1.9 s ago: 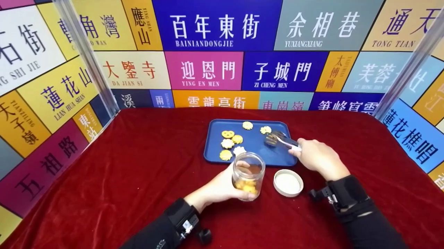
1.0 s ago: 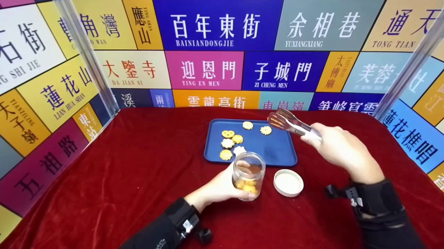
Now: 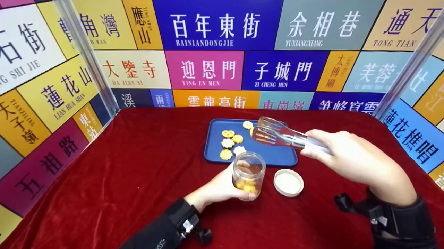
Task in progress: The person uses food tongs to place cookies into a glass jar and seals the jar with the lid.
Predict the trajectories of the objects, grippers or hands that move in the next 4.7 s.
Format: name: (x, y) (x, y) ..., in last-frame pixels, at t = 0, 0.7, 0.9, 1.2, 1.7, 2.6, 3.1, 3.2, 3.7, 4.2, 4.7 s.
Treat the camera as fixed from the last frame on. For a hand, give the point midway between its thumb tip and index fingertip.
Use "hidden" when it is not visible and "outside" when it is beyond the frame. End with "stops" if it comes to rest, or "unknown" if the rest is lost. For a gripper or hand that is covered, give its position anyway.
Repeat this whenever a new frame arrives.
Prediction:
metal tongs with white grips: (291, 139) (282, 158) (281, 159) (281, 159) (281, 157) (295, 141) (288, 139) (285, 139) (278, 135) (275, 134) (280, 138)
golden pretzel-shaped cookie: (262, 133) (251, 157) (251, 159) (251, 159) (249, 186) stops
right hand: (305, 145) (294, 162) (293, 164) (293, 164) (293, 161) (309, 149) (300, 146) (297, 146) (289, 138) (286, 134) (291, 139)

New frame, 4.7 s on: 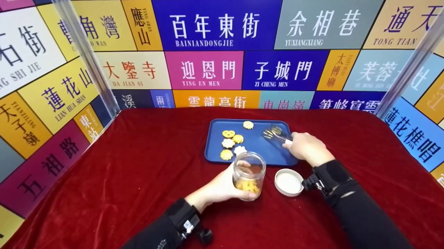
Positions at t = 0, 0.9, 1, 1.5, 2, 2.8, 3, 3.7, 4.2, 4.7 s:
metal tongs with white grips: (281, 138) (292, 145) (292, 145) (296, 134) (297, 129) (289, 136) (285, 143) (281, 159) stops
pale flower-shaped cookie: (271, 133) (277, 143) (278, 141) (279, 130) (277, 123) (263, 130) (257, 138) (252, 157) (252, 157) (246, 171)
right hand: (291, 138) (304, 153) (304, 151) (309, 141) (310, 136) (303, 143) (297, 147) (291, 164) stops

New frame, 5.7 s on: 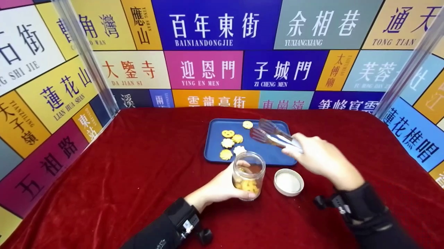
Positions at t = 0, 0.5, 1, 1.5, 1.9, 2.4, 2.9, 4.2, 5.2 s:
metal tongs with white grips: (279, 138) (262, 151) (258, 153) (263, 154) (268, 153) (278, 145) (286, 135) (282, 151) (281, 150)
white-topped flower-shaped cookie: (239, 150) (239, 150) (240, 149) (245, 147) (248, 147) (258, 139) (265, 128) (248, 149) (249, 170)
right hand: (291, 145) (276, 157) (272, 161) (278, 160) (282, 157) (293, 152) (301, 143) (297, 155) (296, 153)

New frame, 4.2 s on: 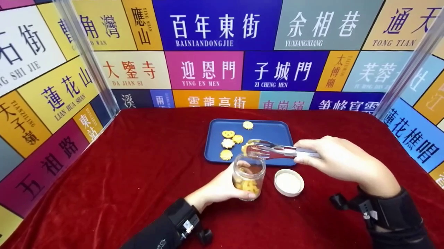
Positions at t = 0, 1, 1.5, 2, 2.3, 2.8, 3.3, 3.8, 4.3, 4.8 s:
metal tongs with white grips: (282, 151) (282, 150) (288, 141) (274, 135) (264, 132) (259, 129) (259, 129) (265, 133) (275, 141) (280, 149)
white-topped flower-shaped cookie: (248, 149) (250, 170) stops
round scalloped cookie: (248, 125) (248, 125) (248, 125) (248, 125) (248, 125) (249, 124) (250, 126) (254, 129) (263, 138) (269, 144)
right hand: (297, 155) (296, 153) (303, 148) (286, 143) (277, 136) (270, 131) (269, 129) (275, 133) (285, 143) (291, 153)

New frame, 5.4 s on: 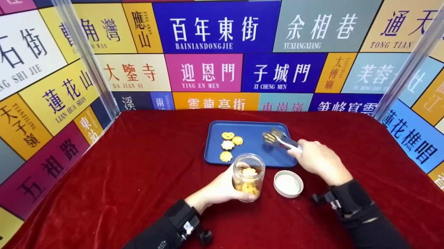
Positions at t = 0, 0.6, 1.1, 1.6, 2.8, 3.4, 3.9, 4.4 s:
metal tongs with white grips: (284, 142) (292, 129) (288, 133) (284, 148) (284, 149) (273, 149) (258, 140) (250, 140)
round scalloped cookie: (271, 138) (273, 124) (262, 127) (254, 144) (248, 186) stops
right hand: (297, 150) (306, 137) (301, 140) (298, 152) (299, 153) (288, 154) (271, 146) (263, 144)

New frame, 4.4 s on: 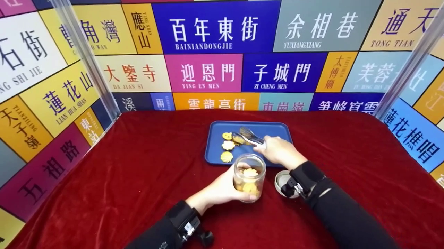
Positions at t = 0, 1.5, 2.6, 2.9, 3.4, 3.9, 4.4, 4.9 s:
metal tongs with white grips: (250, 140) (278, 152) (291, 131) (290, 133) (281, 149) (280, 157) (280, 156) (281, 142)
golden scalloped cookie: (239, 140) (266, 148) (271, 127) (265, 128) (252, 147) (252, 154) (247, 180) (247, 180)
right hand: (264, 144) (291, 156) (304, 138) (304, 141) (295, 153) (293, 161) (294, 161) (293, 149)

